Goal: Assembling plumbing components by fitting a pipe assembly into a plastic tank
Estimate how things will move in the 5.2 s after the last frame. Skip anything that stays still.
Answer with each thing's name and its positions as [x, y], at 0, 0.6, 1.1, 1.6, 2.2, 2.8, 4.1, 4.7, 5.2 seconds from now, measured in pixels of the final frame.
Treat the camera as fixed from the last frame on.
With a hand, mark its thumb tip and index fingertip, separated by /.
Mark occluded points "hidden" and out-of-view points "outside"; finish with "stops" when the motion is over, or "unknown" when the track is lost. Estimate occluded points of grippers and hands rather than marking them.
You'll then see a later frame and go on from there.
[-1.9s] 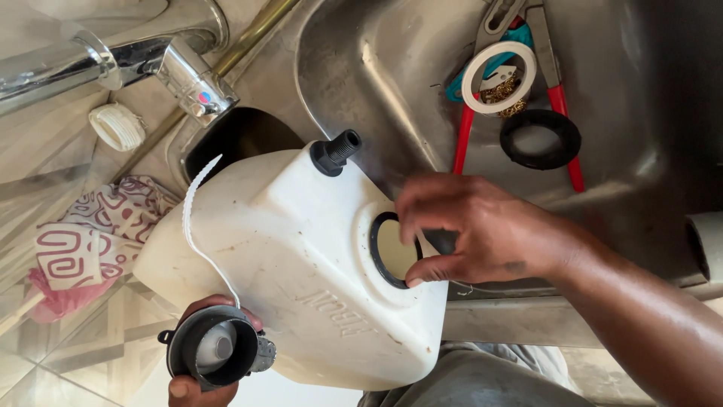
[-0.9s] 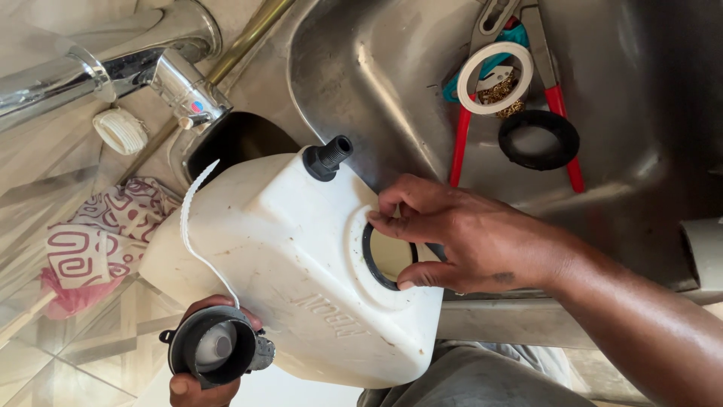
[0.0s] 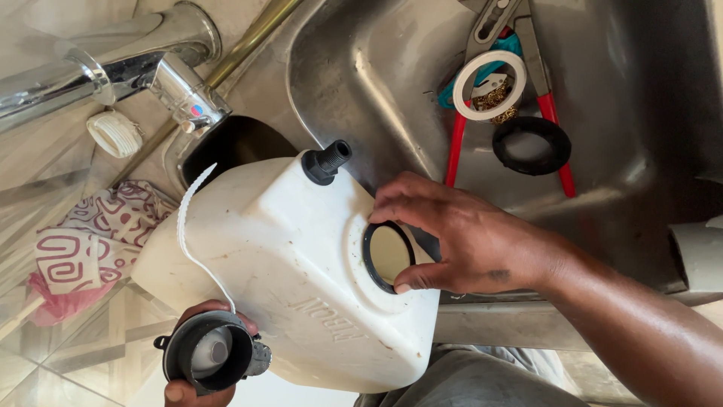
black flush valve with overflow pipe: [212, 350] [212, 350] [211, 349] [218, 343] [225, 339] outside [450, 314] [454, 321] [445, 282]
thin black rubber gasket: [389, 257] [388, 257] [386, 255] [394, 261] [392, 220] [521, 213] [559, 291] [552, 291] [495, 221]
left hand: [170, 389]/[224, 311] [172, 387]/[224, 308] [173, 387]/[224, 309] [182, 383]/[227, 310] [180, 355]/[221, 304] outside/[446, 343] outside/[511, 282] [492, 391]/[520, 311] outside/[524, 310]
right hand: [396, 289]/[372, 223] [397, 290]/[368, 229] [392, 288]/[365, 221] [402, 298]/[376, 236] [418, 213]/[413, 197] [517, 182]/[497, 160] [562, 382]/[573, 191] [553, 374]/[561, 203] [487, 306]/[534, 123]

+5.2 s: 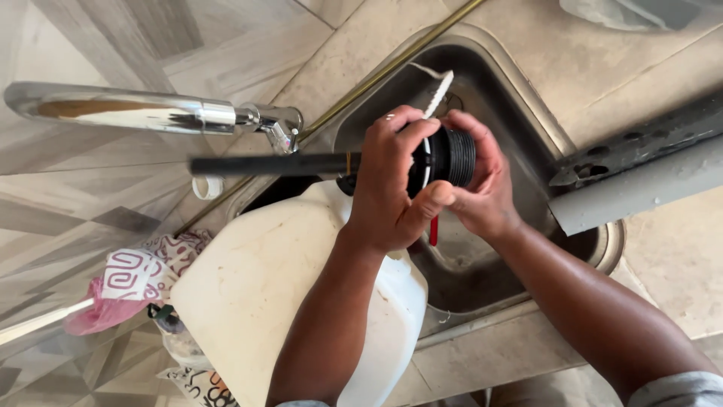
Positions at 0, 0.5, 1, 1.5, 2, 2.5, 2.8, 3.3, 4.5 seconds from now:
black flush valve with overflow pipe: [418, 162] [423, 160] [380, 168] [386, 172] [383, 167] [409, 164] [411, 161] [410, 162] [424, 153]
white ring washer: hidden hidden hidden hidden [492, 138] [468, 163] [459, 167] stops
left hand: [448, 187]/[438, 121] [459, 188]/[445, 128] [396, 203]/[382, 141] [403, 197]/[393, 138] [402, 189]/[391, 132] [432, 177]/[418, 128] [429, 173]/[427, 129] [430, 176]/[431, 131] [422, 163]/[435, 125]
right hand: [444, 199]/[453, 116] [442, 212]/[458, 118] [433, 173]/[433, 154] [447, 189]/[449, 191] [474, 175]/[452, 166] [451, 218]/[478, 127] [436, 218]/[467, 131] [460, 211]/[465, 152] [458, 203]/[458, 133]

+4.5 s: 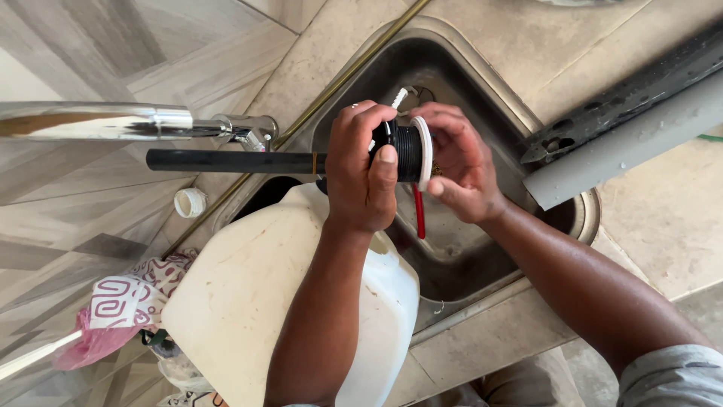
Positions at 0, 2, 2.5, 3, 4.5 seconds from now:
black flush valve with overflow pipe: [390, 141] hidden [353, 168] [344, 169] [385, 152]
black plastic lock nut: hidden [477, 212] [462, 210] [449, 206] hidden
right hand: [429, 187]/[422, 119] [494, 139]/[487, 121] [434, 200]/[421, 179] [420, 215]/[409, 211] [433, 198]/[426, 118]

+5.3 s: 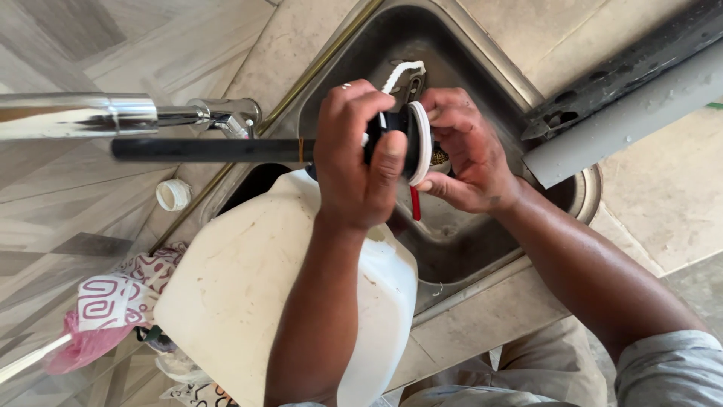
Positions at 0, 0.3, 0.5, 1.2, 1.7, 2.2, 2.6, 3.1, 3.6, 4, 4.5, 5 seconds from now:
black flush valve with overflow pipe: [378, 130] [393, 149] [395, 145] [391, 141] [399, 144] [406, 151] [441, 245] outside outside outside outside outside
white ring washer: [419, 144] [424, 148] [424, 156] [416, 145] [420, 154] [428, 158] [501, 242] outside outside outside outside outside
left hand: [393, 138]/[393, 103] [414, 161]/[407, 116] [405, 163]/[410, 120] [385, 149]/[396, 107] [402, 150]/[409, 117] [404, 162]/[416, 122] [460, 287]/[451, 196] outside [377, 224]/[394, 201] [340, 215]/[379, 204] [340, 329]/[346, 252] outside
right hand: [415, 188]/[426, 121] [416, 197]/[428, 125] [413, 210]/[428, 135] [436, 169]/[416, 118] [418, 195]/[417, 127] [423, 210]/[428, 121] [517, 323]/[485, 196] outside unknown

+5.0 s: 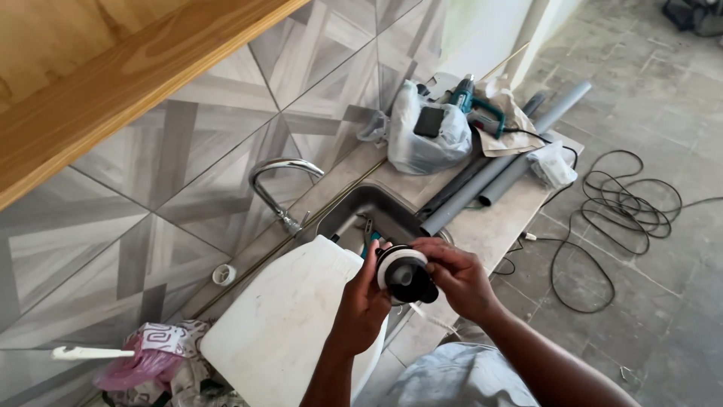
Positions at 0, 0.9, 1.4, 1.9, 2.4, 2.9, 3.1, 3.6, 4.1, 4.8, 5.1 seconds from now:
black flush valve with overflow pipe: [407, 277] [395, 312] [413, 347] [418, 308] [413, 296] [418, 283] [419, 289] [416, 298] [419, 307] [409, 318] [411, 308]
white ring washer: [402, 267] [399, 315] [418, 346] [418, 307] [412, 294] [417, 280] [418, 286] [427, 304] [432, 336] [417, 333] [416, 326]
left hand: [390, 291]/[376, 242] [382, 331]/[389, 312] [407, 354]/[405, 345] [389, 297]/[396, 291] [392, 302]/[402, 276] [407, 300]/[398, 264] [406, 304]/[400, 267] [407, 325]/[407, 288] [396, 327]/[418, 321] [396, 336]/[408, 312] [405, 327]/[405, 310]
right hand: [425, 265]/[414, 251] [424, 308]/[423, 305] [432, 346]/[423, 340] [439, 308]/[420, 278] [432, 302]/[412, 268] [436, 295]/[429, 261] [440, 300]/[432, 264] [450, 297]/[436, 273] [456, 306]/[449, 296] [441, 328]/[436, 307] [433, 328]/[432, 315]

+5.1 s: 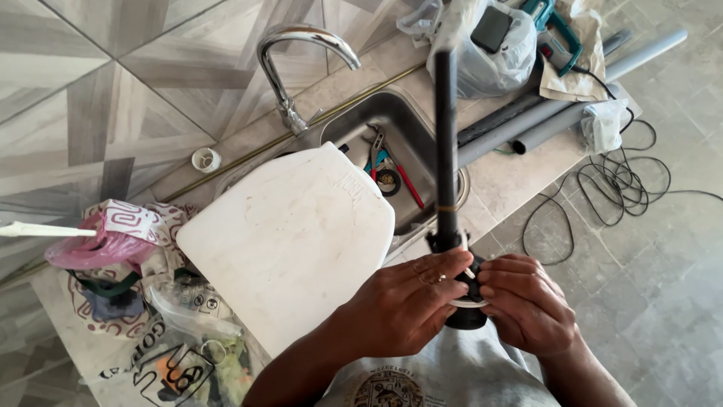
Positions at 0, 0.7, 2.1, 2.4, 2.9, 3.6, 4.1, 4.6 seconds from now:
black flush valve with overflow pipe: [463, 280] [456, 276] [380, 276] [294, 258] [294, 239] [282, 245] [286, 246] [289, 242]
white ring washer: [467, 303] [467, 306] [400, 286] [314, 252] [306, 235] [295, 243] [299, 244] [302, 239]
black plastic lock nut: [387, 181] [387, 181] [387, 181] [387, 181] [393, 182] [383, 164] [376, 177] [375, 177]
left hand: [455, 302]/[463, 286] [430, 301]/[433, 260] [385, 298]/[375, 264] [312, 268]/[292, 260] [312, 248]/[290, 250] [305, 256]/[275, 257] [307, 256]/[280, 256] [309, 253]/[281, 252]
right hand: [484, 308]/[483, 292] [511, 313]/[525, 301] [448, 264]/[441, 254] [418, 214]/[414, 205] [392, 197]/[389, 196] [384, 176]/[381, 176] [375, 189]/[369, 185] [381, 186]/[362, 173]

